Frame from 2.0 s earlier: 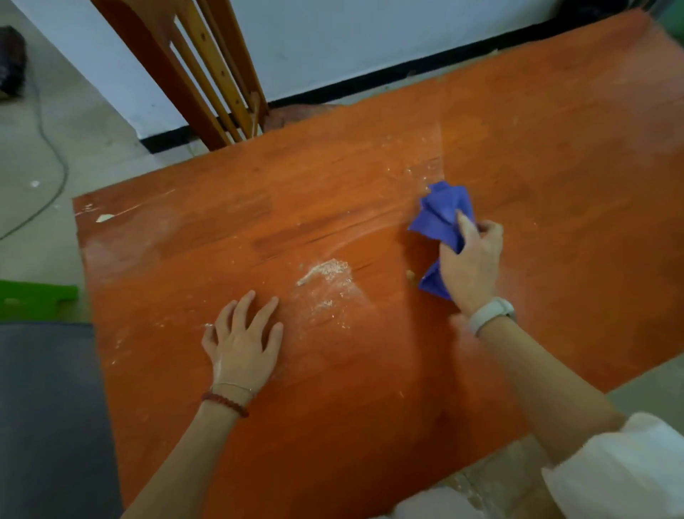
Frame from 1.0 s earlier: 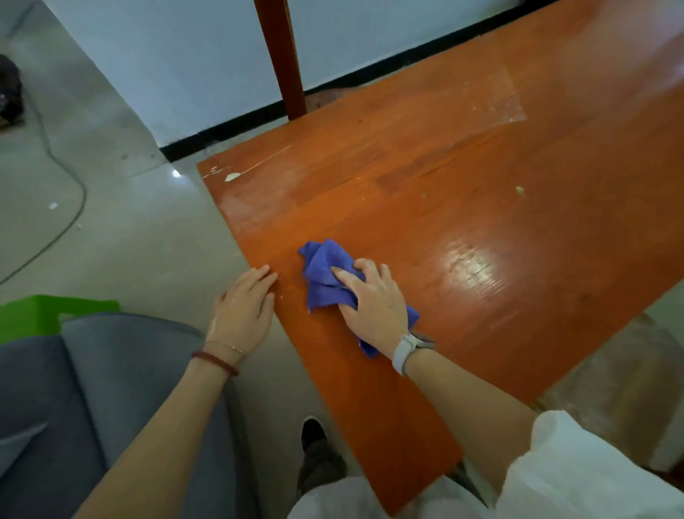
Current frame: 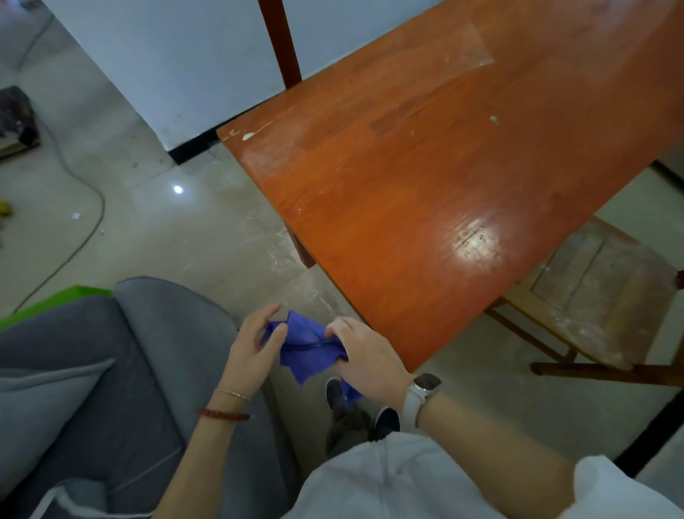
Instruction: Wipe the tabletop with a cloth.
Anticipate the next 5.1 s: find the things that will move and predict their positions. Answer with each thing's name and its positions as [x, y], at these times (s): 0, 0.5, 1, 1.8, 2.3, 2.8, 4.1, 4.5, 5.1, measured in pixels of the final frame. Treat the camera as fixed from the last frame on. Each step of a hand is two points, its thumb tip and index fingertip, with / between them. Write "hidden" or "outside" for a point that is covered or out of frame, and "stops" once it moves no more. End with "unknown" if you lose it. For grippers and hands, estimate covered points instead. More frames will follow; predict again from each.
purple cleaning cloth: [310, 349] [288, 322] [208, 186] [348, 160] [322, 180] [294, 160] [291, 101] [202, 111] [273, 7]
left hand: [283, 326]/[280, 304] [275, 304]/[276, 289] [173, 172]/[172, 171] [253, 120]/[261, 114] [259, 114]/[276, 100] [258, 106]/[277, 102] [299, 81]/[317, 76] [285, 90]/[303, 85] outside
right hand: [334, 351]/[326, 329] [311, 317]/[304, 300] [253, 187]/[227, 192] [344, 154]/[359, 158] [297, 191]/[325, 176] [283, 163]/[312, 157] [286, 114]/[305, 94] [208, 118]/[212, 97] [273, 6]/outside

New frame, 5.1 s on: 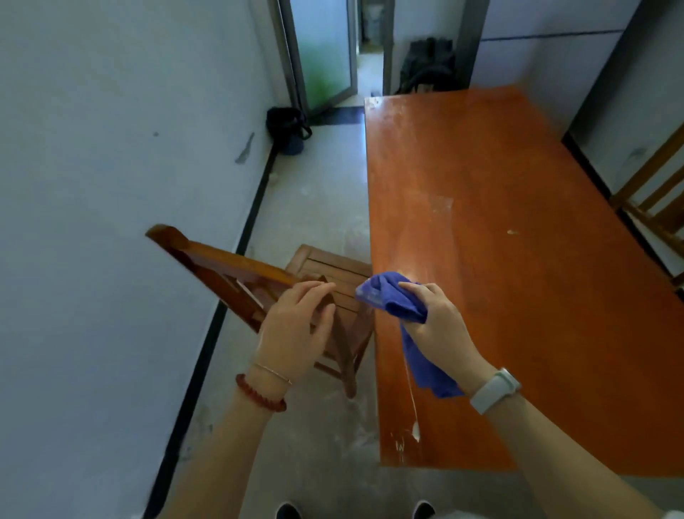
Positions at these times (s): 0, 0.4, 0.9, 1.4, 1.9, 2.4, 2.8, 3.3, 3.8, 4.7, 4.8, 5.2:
purple cleaning cloth: [404, 312] [333, 248] [430, 259] [441, 249] [478, 292] [372, 275] [423, 304] [472, 255] [386, 211] [403, 158] [377, 165] [357, 240]
left hand: [334, 303]/[333, 285] [228, 226]/[238, 212] [332, 196]/[341, 183] [364, 233]/[372, 221] [372, 234]/[379, 220] [372, 234]/[379, 221] [373, 236]/[378, 223] [366, 226]/[372, 212] [368, 190]/[370, 181] [334, 193]/[336, 186] [332, 198]/[334, 190] [348, 208]/[356, 196]
right hand: [404, 313]/[399, 281] [331, 245]/[337, 217] [433, 255]/[445, 238] [434, 262]/[449, 246] [477, 298]/[501, 282] [378, 278]/[382, 260] [410, 315]/[430, 302] [478, 252]/[499, 245] [391, 209]/[392, 197] [404, 164]/[404, 152] [384, 173]/[378, 162] [373, 233]/[351, 229]

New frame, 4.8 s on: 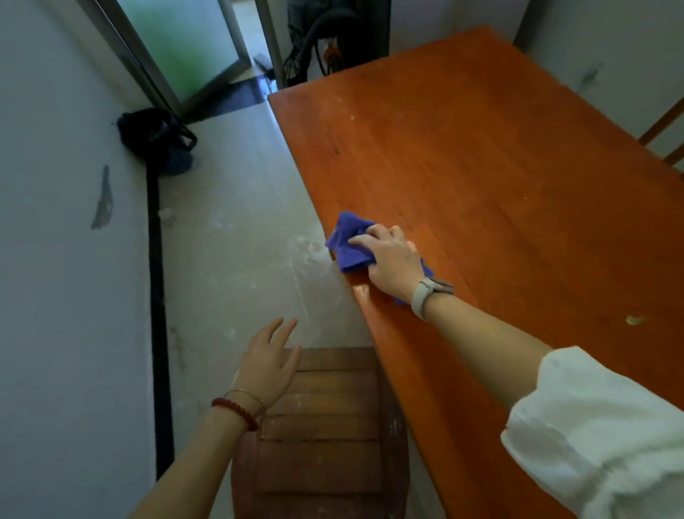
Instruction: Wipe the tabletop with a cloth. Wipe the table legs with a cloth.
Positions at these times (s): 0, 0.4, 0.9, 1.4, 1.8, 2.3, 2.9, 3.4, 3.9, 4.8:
purple cleaning cloth: [355, 244] [416, 497] outside outside outside outside outside outside outside outside
left hand: [300, 342]/[293, 314] [346, 375]/[347, 335] [445, 485]/[466, 436] outside outside outside outside outside outside outside
right hand: [374, 257]/[353, 236] [440, 463]/[387, 459] outside outside outside outside outside outside outside outside

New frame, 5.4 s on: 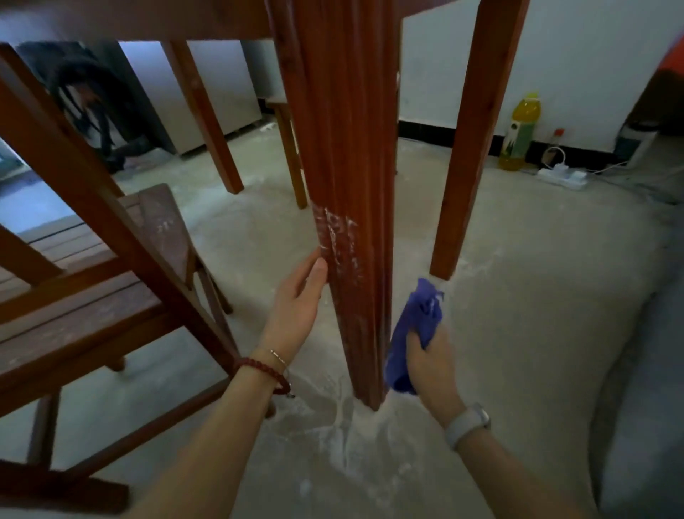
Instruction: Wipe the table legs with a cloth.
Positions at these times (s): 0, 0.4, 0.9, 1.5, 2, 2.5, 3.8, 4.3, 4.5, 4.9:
purple cleaning cloth: [415, 330] [392, 274] [423, 326] [393, 421] [409, 388] [276, 144] [362, 377] [352, 419] [365, 400] [390, 432]
left hand: [328, 253]/[340, 240] [319, 244]/[335, 237] [326, 286]/[341, 279] [336, 320]/[352, 319] [323, 313]/[341, 301] [286, 253]/[326, 261] [286, 311]/[305, 307] [316, 332]/[333, 321] [326, 333]/[343, 320] [341, 408]/[340, 396]
right hand: [406, 326]/[410, 321] [376, 283]/[387, 261] [414, 319]/[420, 316] [398, 393]/[396, 400] [406, 383]/[404, 369] [289, 173]/[299, 106] [372, 415]/[359, 385] [371, 454]/[352, 418] [377, 428]/[362, 407] [395, 424]/[394, 411]

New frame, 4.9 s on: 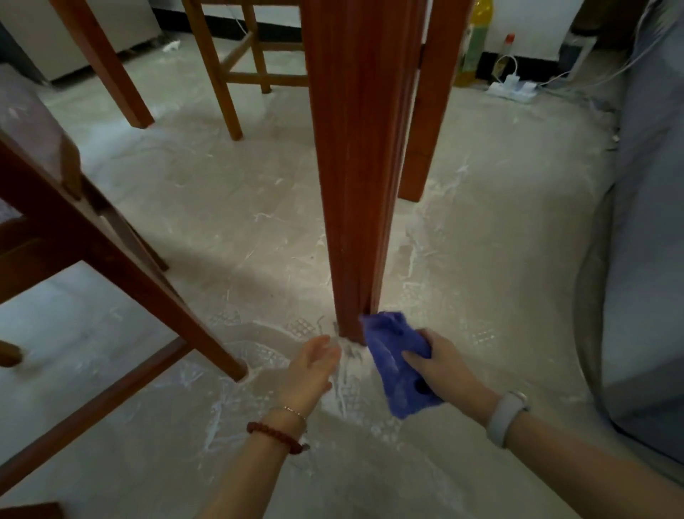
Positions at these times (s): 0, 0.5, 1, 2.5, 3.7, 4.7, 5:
purple cleaning cloth: [398, 361] [382, 350] [399, 344] outside [257, 256] [300, 266] [335, 282]
left hand: [341, 344]/[334, 332] [365, 345]/[367, 330] [408, 349]/[388, 321] [344, 159]/[331, 108] [257, 233]/[259, 217] [294, 258]/[302, 225] [328, 282]/[338, 252]
right hand: [403, 350]/[399, 337] [381, 337]/[383, 314] [406, 322]/[383, 334] [485, 11]/outside [268, 221]/[272, 233] [361, 231]/[385, 162] [371, 275]/[387, 208]

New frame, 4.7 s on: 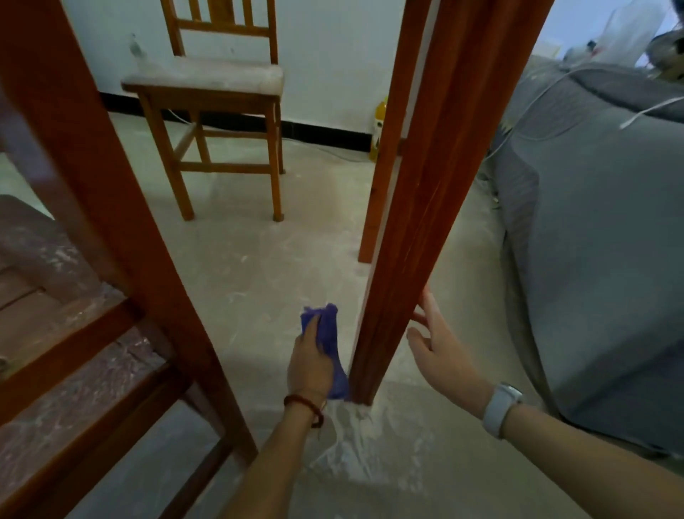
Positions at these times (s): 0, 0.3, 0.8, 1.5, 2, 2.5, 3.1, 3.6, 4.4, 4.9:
purple cleaning cloth: [325, 348] [348, 354] [392, 416] outside outside outside outside outside [389, 50] outside
left hand: [319, 342]/[319, 311] [343, 356]/[343, 327] [401, 412]/[382, 373] outside outside outside outside outside [429, 29]/[434, 38] [430, 37]/[419, 43]
right hand: [404, 320]/[415, 270] [403, 349]/[405, 294] [426, 390]/[420, 381] outside outside outside outside outside [392, 50]/[380, 47] outside

